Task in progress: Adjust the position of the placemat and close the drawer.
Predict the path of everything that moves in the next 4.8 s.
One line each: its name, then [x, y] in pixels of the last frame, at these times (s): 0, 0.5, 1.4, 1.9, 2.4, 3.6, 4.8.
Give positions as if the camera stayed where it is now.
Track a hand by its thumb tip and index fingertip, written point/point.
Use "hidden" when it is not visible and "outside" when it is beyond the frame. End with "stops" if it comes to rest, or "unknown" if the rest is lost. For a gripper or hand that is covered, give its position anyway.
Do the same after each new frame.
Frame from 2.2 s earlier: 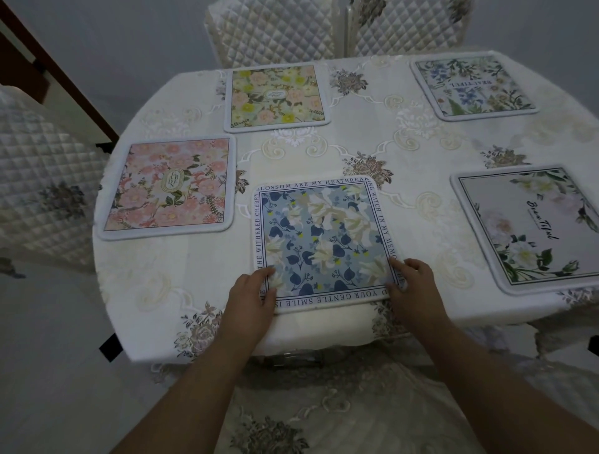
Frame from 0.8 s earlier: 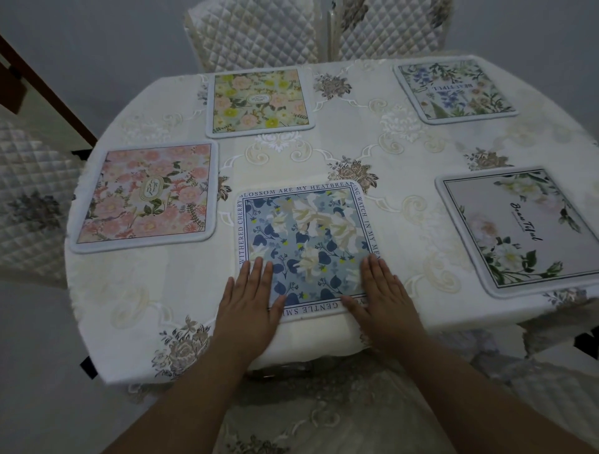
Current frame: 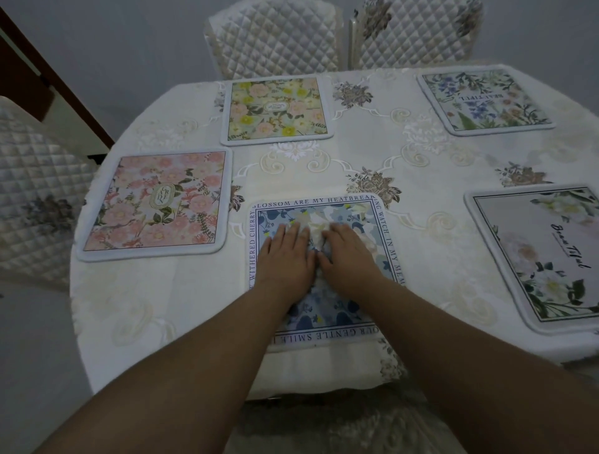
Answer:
left hand: [312, 247]/[304, 224] [308, 226]/[297, 204] [283, 231]/[257, 204] [298, 289]/[288, 255] [299, 278]/[286, 249] unknown
right hand: [320, 249]/[326, 228] [313, 221]/[316, 197] [353, 218]/[372, 196] [351, 277]/[370, 246] [350, 234]/[361, 220] unknown

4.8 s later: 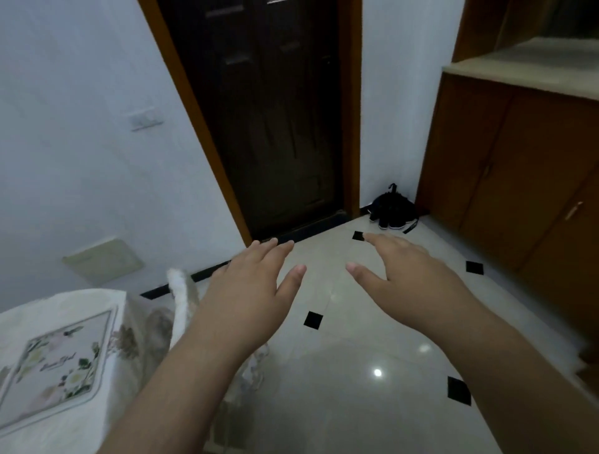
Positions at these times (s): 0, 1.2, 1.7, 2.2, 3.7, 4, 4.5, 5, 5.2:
left hand: [305, 261]/[294, 232] outside outside outside outside outside outside outside outside
right hand: [348, 259]/[365, 227] outside outside outside outside outside outside outside outside

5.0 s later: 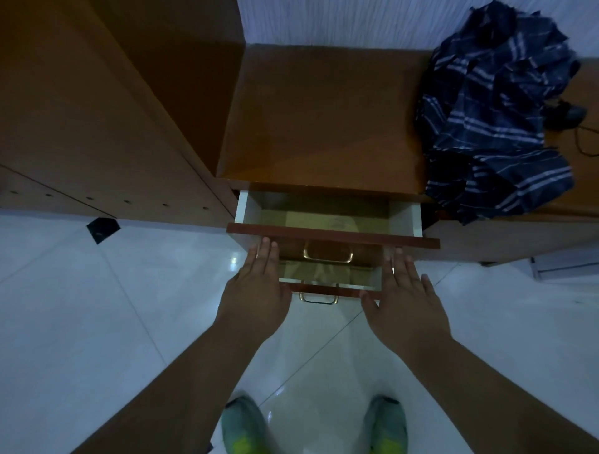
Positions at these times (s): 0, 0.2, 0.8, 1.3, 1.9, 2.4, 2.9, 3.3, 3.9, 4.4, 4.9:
wooden drawer with brass handle: [330, 231] [331, 225] [330, 213] [328, 212] [332, 206] stops
wooden drawer with brass handle: [326, 280] [326, 280] [326, 280] [326, 280] [324, 260] [325, 261] [326, 256] [327, 253] [325, 247] [327, 241] [326, 237]
left hand: [288, 277]/[274, 238] [288, 261]/[275, 224] [291, 234]/[279, 196] [295, 235]/[283, 198] [269, 273]/[278, 273] [266, 285]/[281, 291] [279, 281]/[282, 276] [281, 297]/[268, 273] [286, 282]/[275, 256] [288, 269]/[277, 244] [289, 257]/[277, 235]
right hand: [366, 285]/[390, 249] [368, 272]/[392, 235] [366, 241]/[391, 208] [365, 237]/[387, 203] [377, 283]/[369, 282] [369, 306]/[370, 303] [364, 310]/[364, 284] [360, 329]/[371, 288] [350, 297]/[373, 266] [352, 280]/[376, 252] [351, 268]/[375, 242]

